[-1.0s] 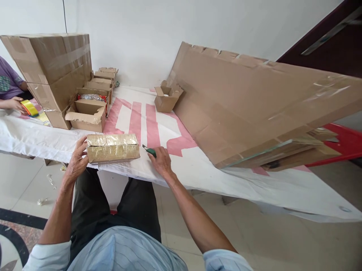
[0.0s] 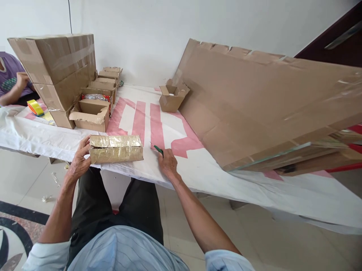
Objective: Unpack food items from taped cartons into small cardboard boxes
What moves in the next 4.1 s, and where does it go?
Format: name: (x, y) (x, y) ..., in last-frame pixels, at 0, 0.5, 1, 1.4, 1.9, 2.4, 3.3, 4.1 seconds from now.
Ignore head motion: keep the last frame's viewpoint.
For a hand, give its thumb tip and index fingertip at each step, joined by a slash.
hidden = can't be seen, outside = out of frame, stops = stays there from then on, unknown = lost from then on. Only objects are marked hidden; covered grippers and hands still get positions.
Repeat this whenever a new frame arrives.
green utility knife: (159, 151) (153, 147) (147, 146) (140, 149) (126, 149) (118, 150) (124, 141) (170, 134)
left hand: (100, 154)/(101, 150) (101, 155)/(102, 148) (101, 155)/(101, 149) (100, 155)/(102, 147) (100, 156)/(103, 147) (97, 160)/(104, 147) (95, 152)/(102, 146) (103, 146)/(104, 142)
right hand: (160, 153)/(158, 152) (152, 146)/(151, 149) (149, 145)/(146, 148) (140, 152)/(136, 150) (129, 151)/(121, 149) (129, 149)/(119, 147) (128, 142)/(126, 140) (172, 138)/(168, 136)

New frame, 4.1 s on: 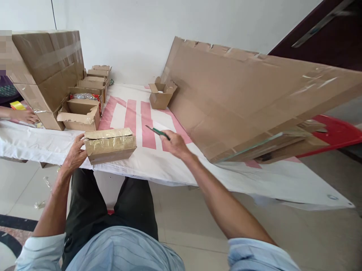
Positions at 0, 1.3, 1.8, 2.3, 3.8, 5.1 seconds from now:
small taped cardboard carton: (110, 146) (97, 146) (100, 146) (100, 149) (103, 152) (104, 151)
green utility knife: (159, 132) (152, 152) stops
left hand: (93, 148)/(95, 143) (88, 148)/(80, 129) (89, 149)/(80, 130) (90, 153)/(81, 130) (94, 163)/(81, 134) (96, 160)/(91, 156)
right hand: (162, 136)/(158, 134) (126, 143)/(123, 138) unknown

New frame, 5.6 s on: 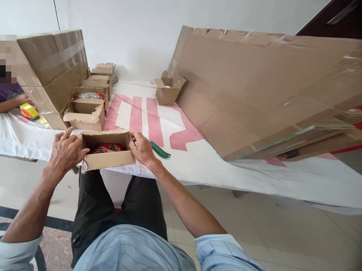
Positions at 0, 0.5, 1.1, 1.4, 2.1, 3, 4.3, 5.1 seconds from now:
green utility knife: (159, 151) (159, 151) (159, 151) (159, 151) (159, 151) hidden (157, 138) (125, 146)
left hand: (89, 148)/(82, 150) (96, 151)/(91, 140) (100, 159)/(90, 139) (100, 158)/(89, 136) (100, 162)/(91, 133) (101, 162)/(92, 133) (101, 162)/(92, 133) (104, 167)/(90, 135)
right hand: (131, 142)/(127, 138) (131, 142)/(128, 138) (131, 143)/(128, 140) (130, 143)/(127, 138) (130, 143)/(126, 137) (124, 136)/(121, 129) (158, 141)/(156, 139) (130, 147)/(126, 147)

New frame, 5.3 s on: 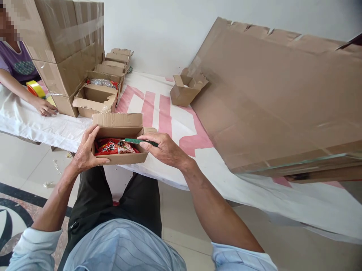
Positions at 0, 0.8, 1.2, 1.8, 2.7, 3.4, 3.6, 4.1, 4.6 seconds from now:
small taped cardboard carton: (120, 145) (121, 139) (121, 138) (123, 138) (119, 146) stops
green utility knife: (139, 142) (160, 155) stops
red snack packet: (116, 147) (116, 147) (112, 144) (118, 130) (124, 142) (127, 134) (125, 129) (127, 123) (125, 125)
left hand: (111, 162)/(100, 125) (112, 162)/(102, 125) (114, 159)/(106, 124) (113, 154)/(102, 117) (99, 113)/(110, 126) (123, 136)/(111, 110) (125, 137)/(110, 105) (122, 122)/(118, 119) (119, 116)/(108, 120)
right hand: (139, 143)/(133, 144) (166, 133)/(162, 130) (116, 150)/(124, 150) (123, 124)/(125, 130) (140, 130)/(135, 134) (139, 126)/(142, 108) (132, 126)/(130, 116) (129, 122)/(126, 121) (130, 124)/(126, 121)

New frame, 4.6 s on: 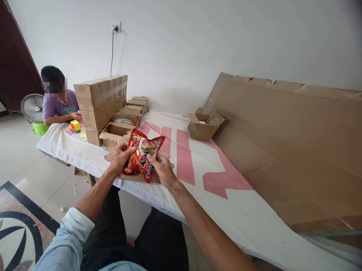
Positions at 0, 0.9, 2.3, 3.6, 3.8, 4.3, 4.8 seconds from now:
red snack packet: (143, 154) (145, 151) (146, 131) (139, 140) (137, 141) (137, 142) (145, 135)
left hand: (138, 147)/(129, 149) (137, 151)/(131, 151) (130, 134)/(121, 124) (135, 144)/(127, 142) (134, 138)/(126, 139) (132, 138)/(124, 139) (138, 137)/(130, 137)

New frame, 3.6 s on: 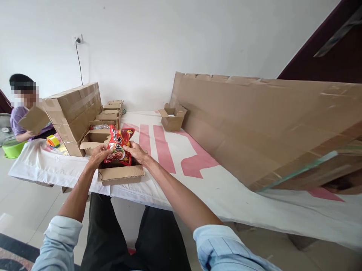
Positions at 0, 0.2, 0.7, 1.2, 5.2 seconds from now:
red snack packet: (119, 146) (117, 147) (118, 148) (123, 140) (159, 144)
small open cardboard box with torn flaps: (96, 141) (96, 141) (96, 141) (96, 141) (107, 136)
left hand: (115, 151)/(108, 150) (114, 146)/(107, 148) (112, 145)/(105, 148) (116, 144)/(110, 145) (108, 143)/(107, 147)
right hand: (119, 147)/(123, 144) (118, 150)/(120, 146) (118, 147)/(121, 145) (126, 146)/(126, 142) (157, 150)/(158, 151)

